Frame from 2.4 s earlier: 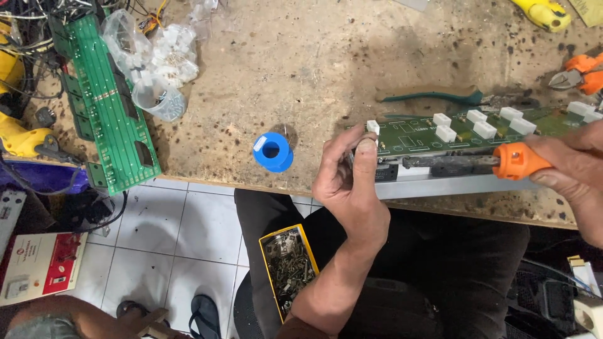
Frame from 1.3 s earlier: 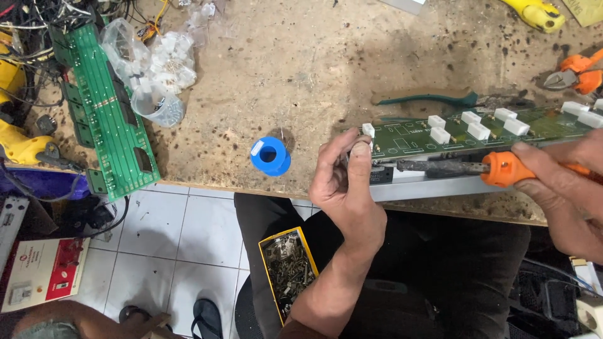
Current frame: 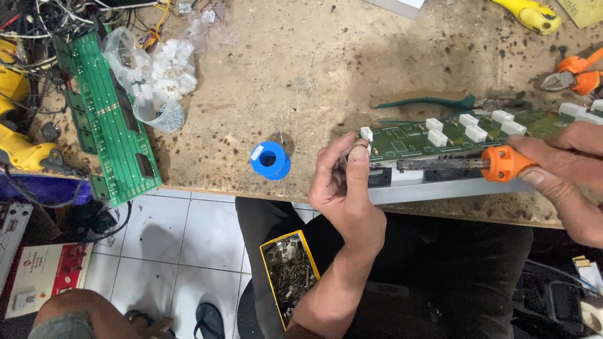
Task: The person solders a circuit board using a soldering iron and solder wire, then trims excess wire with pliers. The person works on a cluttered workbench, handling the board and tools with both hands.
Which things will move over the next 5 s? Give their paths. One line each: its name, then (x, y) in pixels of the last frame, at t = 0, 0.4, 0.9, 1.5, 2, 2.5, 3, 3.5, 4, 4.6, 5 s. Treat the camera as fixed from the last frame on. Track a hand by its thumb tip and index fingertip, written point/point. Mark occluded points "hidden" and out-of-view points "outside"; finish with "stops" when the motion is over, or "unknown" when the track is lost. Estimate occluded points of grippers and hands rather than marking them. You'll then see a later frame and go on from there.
orange-handled soldering iron: (493, 164) (492, 169) (492, 173) (495, 172) (492, 175) (514, 183) (500, 185) (490, 212) (496, 209) (484, 215) (479, 216)
green circuit board on aluminium heatsink: (509, 144) (510, 147) (511, 147) (512, 147) (518, 150) (522, 153) (531, 151) (528, 152) (515, 155) stops
right hand: (533, 181)/(513, 139) (527, 184)/(516, 144) (523, 190)/(516, 147) (526, 191)/(519, 147) (532, 182)/(521, 149) (566, 189)/(549, 165) (529, 199)/(535, 170) (519, 237)/(531, 204) (527, 245)/(537, 196) (514, 251)/(526, 205) (504, 251)/(519, 215)

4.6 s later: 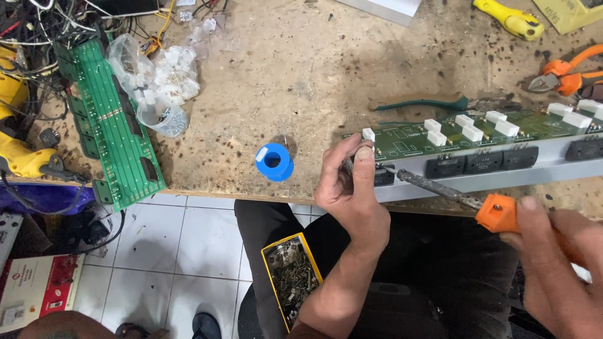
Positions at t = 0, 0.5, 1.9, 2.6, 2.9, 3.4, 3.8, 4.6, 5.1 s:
orange-handled soldering iron: (487, 210) (483, 210) (489, 204) (484, 186) (480, 184) (482, 183) (482, 183) (485, 182) (490, 190)
green circuit board on aluminium heatsink: (513, 152) (514, 152) (536, 148) stops
right hand: (516, 243)/(526, 199) (508, 243)/(522, 208) (509, 223)/(516, 191) (509, 209)/(509, 170) (508, 214)/(508, 172) (508, 211)/(510, 168) (506, 208)/(508, 168) (521, 180)/(510, 163) (522, 209)/(517, 176)

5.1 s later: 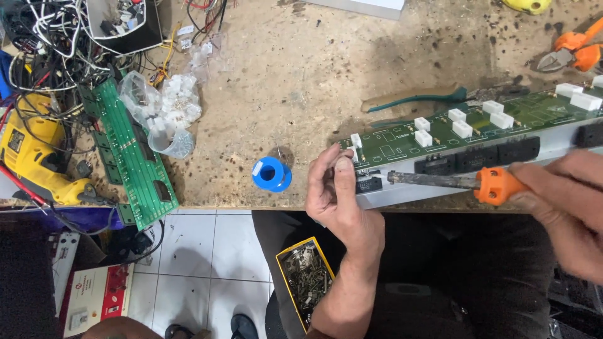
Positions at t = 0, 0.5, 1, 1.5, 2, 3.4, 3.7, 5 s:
orange-handled soldering iron: (484, 185) (474, 190) (475, 192) (498, 183) (553, 108) hidden hidden hidden
green circuit board on aluminium heatsink: (511, 143) (510, 143) (511, 143) (512, 143) (520, 141) (519, 152) (531, 152) (526, 156)
left hand: (343, 164)/(339, 149) (342, 163)/(338, 148) (343, 163)/(339, 149) (343, 163)/(339, 149) (343, 164)/(336, 148) (342, 168)/(328, 155) (348, 176)/(339, 160) (344, 168)/(333, 154)
right hand: (520, 203)/(512, 168) (501, 209)/(502, 172) (500, 205)/(499, 174) (546, 182)/(528, 165) (573, 126)/(572, 104) unknown

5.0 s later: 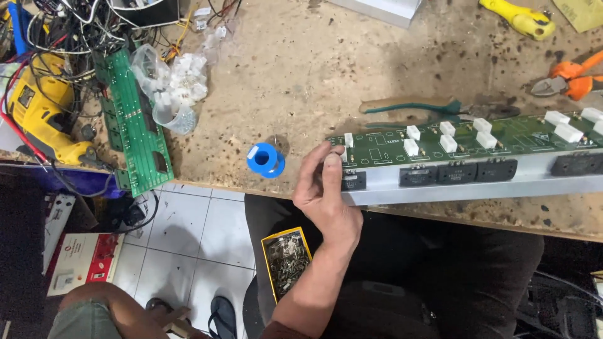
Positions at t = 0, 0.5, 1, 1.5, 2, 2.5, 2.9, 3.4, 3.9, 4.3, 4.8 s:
green circuit board on aluminium heatsink: (494, 164) (489, 161) (472, 159) (473, 159) (475, 159) (480, 161) (477, 161) (479, 161) (485, 158) (488, 155) (491, 153)
blue-handled cutting pliers: hidden hidden (468, 137) (406, 145) (402, 146) (396, 151) (391, 156) (386, 159) (384, 162) (392, 157) (462, 130)
left hand: (335, 157)/(327, 143) (334, 155)/(325, 141) (334, 149)/(325, 135) (331, 148)/(324, 136) (330, 150)/(324, 139) (328, 151)/(326, 139) (328, 152)/(324, 140) (329, 151)/(327, 139) (331, 151)/(329, 140) (328, 151)/(327, 139) (321, 152)/(317, 138)

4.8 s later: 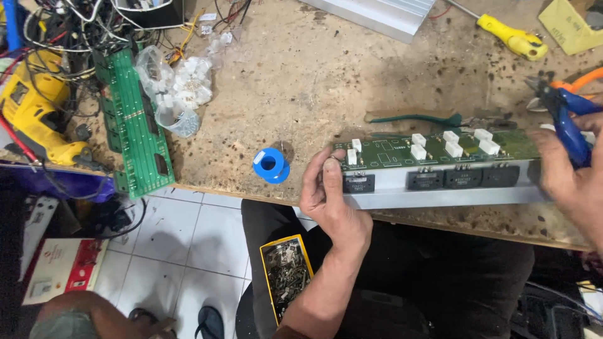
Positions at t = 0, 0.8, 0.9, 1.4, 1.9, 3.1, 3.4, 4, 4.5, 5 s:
green circuit board on aluminium heatsink: (497, 170) (489, 170) (491, 169) (498, 164) (497, 154) stops
blue-handled cutting pliers: (470, 149) (556, 117) (556, 115) (565, 137) (576, 164) (400, 251) (386, 273) (400, 290) (405, 291) (410, 290)
small resistor with wire leads: hidden hidden hidden hidden hidden (338, 194) (354, 219) (372, 240) (378, 235) (383, 232)
left hand: (332, 164)/(327, 151) (368, 152)/(367, 141) (366, 150)/(363, 137) (358, 147)/(360, 134) (359, 140)/(358, 128) (331, 196)/(327, 176) (345, 219)/(350, 200) (363, 241)/(372, 220) (371, 235)/(379, 218) (376, 232)/(383, 215)

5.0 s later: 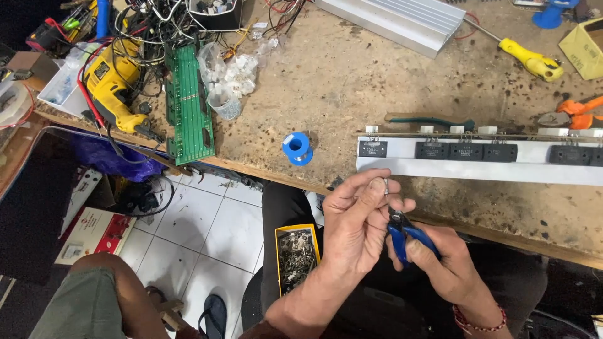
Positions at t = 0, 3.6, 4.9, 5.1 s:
green circuit board on aluminium heatsink: (497, 153) (497, 153) (479, 128) (479, 128)
blue-handled cutting pliers: (404, 237) hidden (530, 170) (530, 170)
small resistor with wire leads: (386, 186) (378, 123) stops
left hand: (380, 186)/(388, 174) (383, 115)/(386, 102) (381, 112)/(387, 110) (384, 115)/(390, 111)
right hand: (407, 243)/(398, 262) (485, 209)/(535, 158) (411, 164)/(438, 116) (411, 165)/(437, 116)

